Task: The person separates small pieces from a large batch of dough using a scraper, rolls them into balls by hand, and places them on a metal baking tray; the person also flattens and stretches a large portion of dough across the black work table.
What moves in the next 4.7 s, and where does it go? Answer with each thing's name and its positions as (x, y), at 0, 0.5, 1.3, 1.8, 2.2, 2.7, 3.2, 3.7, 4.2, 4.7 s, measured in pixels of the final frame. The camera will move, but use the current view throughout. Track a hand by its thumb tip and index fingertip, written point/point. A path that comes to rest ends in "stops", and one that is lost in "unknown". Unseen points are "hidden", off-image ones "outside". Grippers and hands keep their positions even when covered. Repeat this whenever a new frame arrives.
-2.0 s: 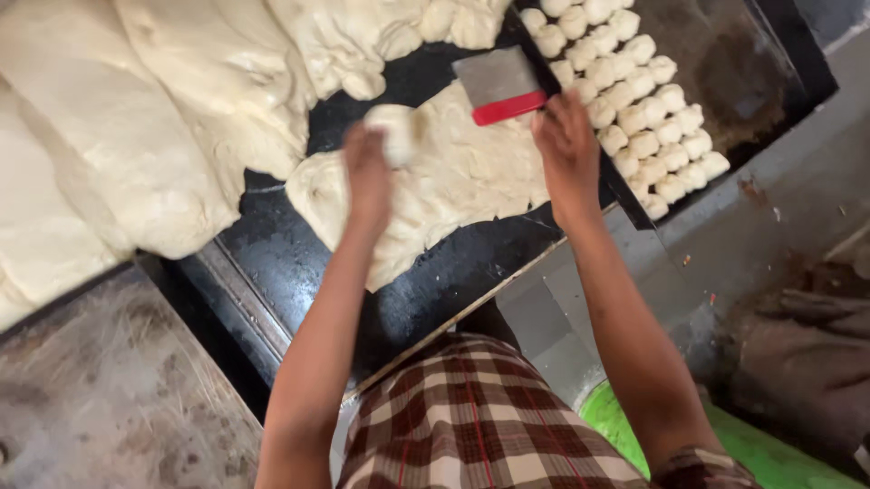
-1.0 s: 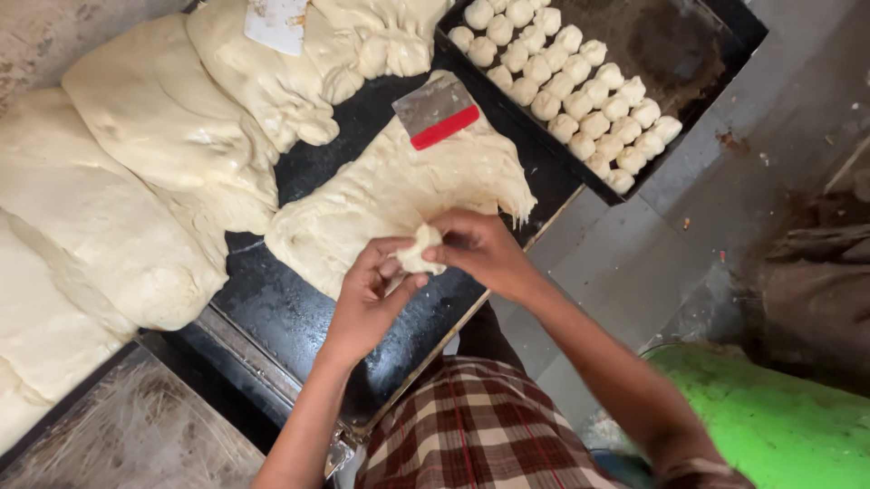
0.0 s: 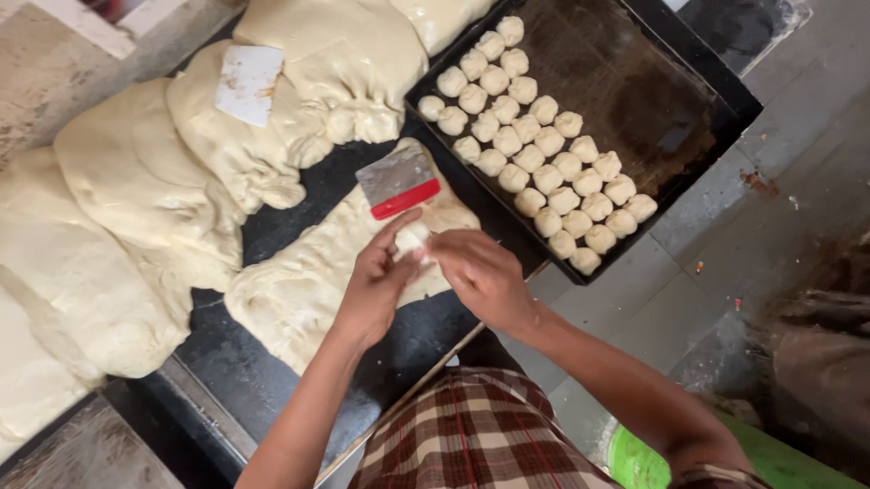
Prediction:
red-handled metal dough scraper: (398, 182) (398, 182) (398, 182) (378, 188) (246, 296) (260, 254) (334, 332) (322, 227) stops
small dough ball: (412, 240) (422, 208) (531, 64) (528, 40) stops
long dough strip: hidden hidden hidden hidden hidden hidden (280, 320) (263, 319) (354, 374) (418, 327)
left hand: (417, 255)/(414, 218) (439, 197)/(437, 167) (451, 217)/(399, 150) (324, 356)/(283, 323) (344, 371)/(319, 346) (321, 373)/(310, 353) (316, 388)/(308, 361) (230, 319)/(237, 302) (320, 400)/(324, 378) (372, 372)/(376, 340)
right hand: (442, 261)/(433, 245) (454, 236)/(462, 199) (536, 52)/(549, 6) (399, 200)/(376, 185) (241, 304)/(239, 273) (270, 264)/(261, 241) (331, 337)/(337, 307) (289, 332)/(276, 268) (398, 361)/(373, 366) (442, 361)/(390, 340)

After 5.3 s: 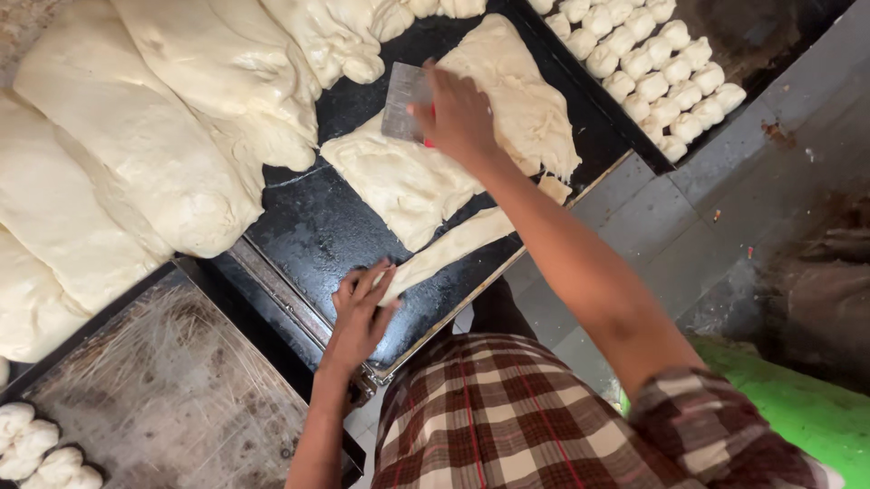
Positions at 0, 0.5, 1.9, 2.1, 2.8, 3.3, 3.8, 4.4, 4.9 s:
red-handled metal dough scraper: (408, 105) (404, 210) (535, 193) (524, 137) (464, 118) stops
long dough strip: (462, 240) (502, 225) hidden hidden hidden hidden hidden hidden hidden
small dough ball: hidden hidden (396, 211) (411, 192) (475, 178) (468, 155) (547, 152) outside outside
left hand: (398, 305)/(392, 270) (399, 294)/(388, 265) (411, 220)/(396, 189) (432, 208)/(413, 171) (486, 198)/(501, 168) (512, 156)/(513, 142) (577, 150)/(590, 122) (642, 105)/(603, 18) (498, 162)/(490, 130)
right hand: (414, 111)/(436, 70) (409, 217)/(416, 191) (538, 180)/(555, 161) (528, 136)/(536, 91) (520, 173)/(510, 144) (562, 188)/(573, 138) (581, 174)/(582, 153) outside (571, 211)/(557, 214)

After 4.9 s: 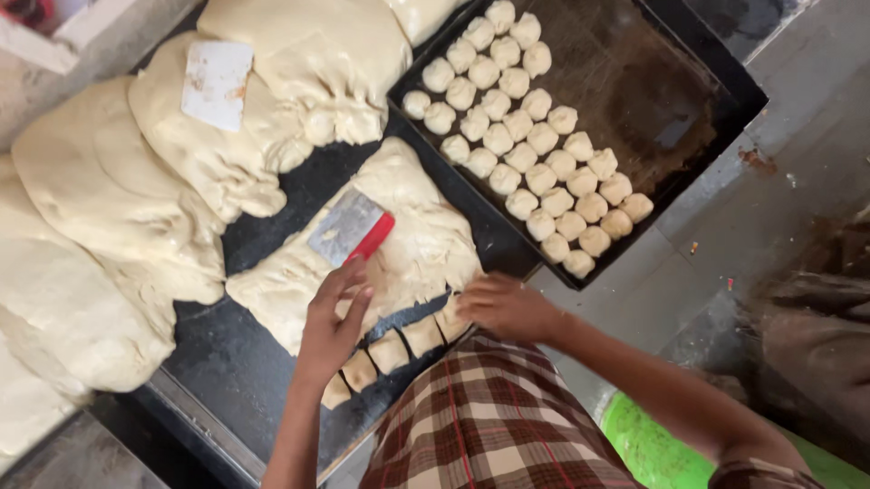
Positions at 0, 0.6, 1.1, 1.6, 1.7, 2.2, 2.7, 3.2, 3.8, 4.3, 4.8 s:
small dough ball: (454, 316) (357, 299) (360, 311) (355, 290) (390, 309) (429, 276) (569, 116) (550, 77) stops
small dough ball: (423, 336) (423, 336) (423, 336) (423, 336) (423, 336) (423, 336) (423, 336) (421, 328) (380, 328) (366, 313) (348, 262)
left hand: (370, 290)/(361, 258) (333, 342)/(335, 294) (331, 373)/(314, 353) (332, 322)/(329, 305) (357, 332)/(363, 321) (409, 305)/(428, 268) (460, 294)/(397, 198) (373, 322)/(368, 289) (347, 357)/(359, 327) (333, 361)/(337, 314) (338, 300)/(333, 260)
right hand: (470, 310)/(457, 313) (351, 362)/(333, 349) (324, 351)/(323, 331) (375, 354)/(383, 294) (376, 353)/(369, 311) (427, 287)/(429, 246) (565, 148)/(577, 118) (438, 326)/(417, 328) (356, 360)/(345, 334) (357, 390)/(338, 379) (396, 351)/(384, 326)

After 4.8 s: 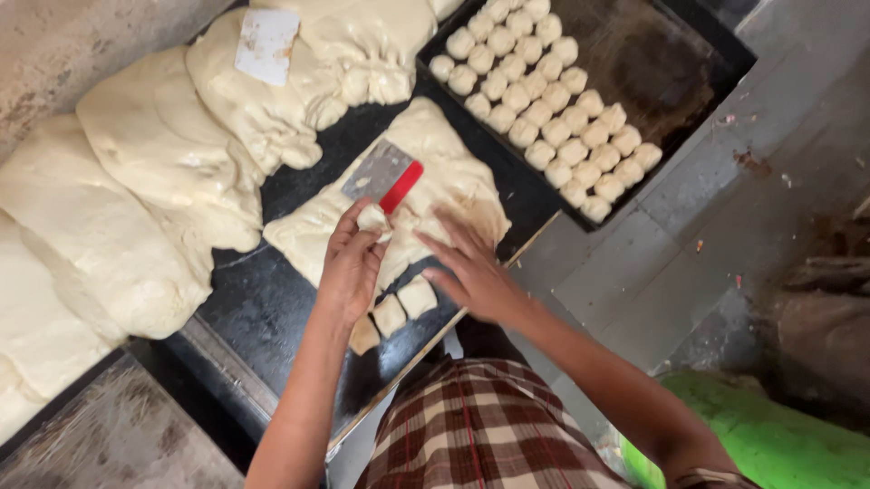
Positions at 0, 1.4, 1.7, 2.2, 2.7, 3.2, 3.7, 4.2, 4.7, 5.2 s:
small dough ball: (372, 220) (599, 57) stops
small dough ball: (416, 296) (436, 275) (397, 272) (386, 280) (404, 231) (479, 189) (582, 161) (627, 67) (607, 77) (607, 77)
small dough ball: (389, 315) (389, 315) (389, 315) (389, 315) (389, 315) (393, 308) (398, 300) (403, 292) (354, 266) (368, 282)
left hand: (378, 230)/(372, 193) (456, 281)/(447, 259) (401, 278)/(393, 257) (392, 302)/(379, 278) (417, 234)/(409, 209) (484, 202)/(493, 171) (589, 173)/(542, 88) (404, 311)/(409, 287) (331, 266)/(355, 253) (369, 290)/(374, 260)
right hand: (435, 278)/(424, 253) (507, 183)/(492, 182) (415, 284)/(406, 273) (395, 287)/(384, 262) (425, 285)/(420, 275) (496, 215)/(497, 197) (603, 160)/(598, 127) (634, 47)/(641, 14) (423, 216)/(410, 197) (391, 286)/(389, 271)

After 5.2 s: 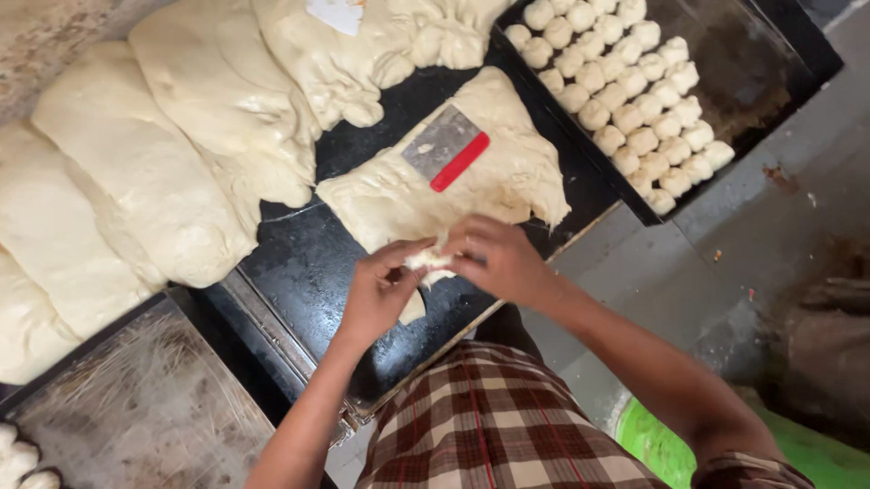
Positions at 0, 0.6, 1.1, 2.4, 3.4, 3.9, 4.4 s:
small dough ball: (430, 259) (433, 239) (477, 210) (496, 149) (702, 109) stops
small dough ball: (412, 307) (412, 307) (412, 307) hidden hidden (409, 318) (412, 267)
left hand: (427, 268)/(435, 238) (438, 253)/(433, 241) (492, 210)/(475, 199) (534, 141)/(524, 113) (450, 232)/(437, 211) (421, 331)/(397, 310) (409, 272)/(398, 250)
right hand: (448, 267)/(448, 251) (451, 252)/(451, 234) (514, 227)/(513, 215) (542, 207)/(558, 176) (708, 118)/(719, 95) (442, 197)/(429, 190) (426, 283)/(415, 262)

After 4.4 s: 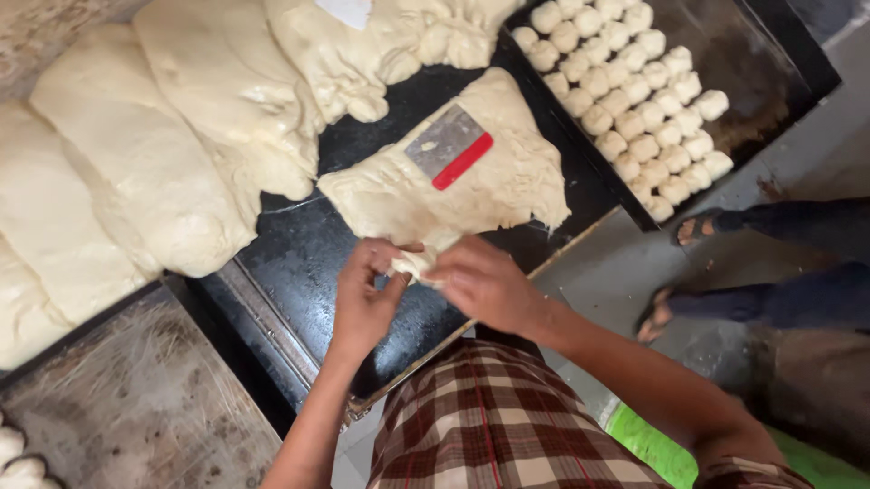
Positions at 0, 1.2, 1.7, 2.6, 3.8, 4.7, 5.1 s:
red-handled metal dough scraper: (449, 145) (449, 145) (449, 145) (441, 167) (355, 172) (404, 120) (404, 120)
small dough ball: (415, 265) (577, 179) (677, 192) (703, 133) stops
long dough strip: hidden hidden hidden hidden (357, 230) (339, 293) (471, 243)
left hand: (412, 270)/(401, 247) (557, 196)/(568, 167) (694, 159)/(664, 134) (330, 254)/(306, 232) (324, 268)/(301, 245) (332, 322)/(308, 301) (427, 293)/(440, 256)
right hand: (429, 281)/(418, 260) (585, 229)/(594, 201) (686, 213)/(708, 179) (462, 175)/(433, 154) (357, 187)/(360, 159) (365, 309)/(353, 275) (519, 252)/(505, 239)

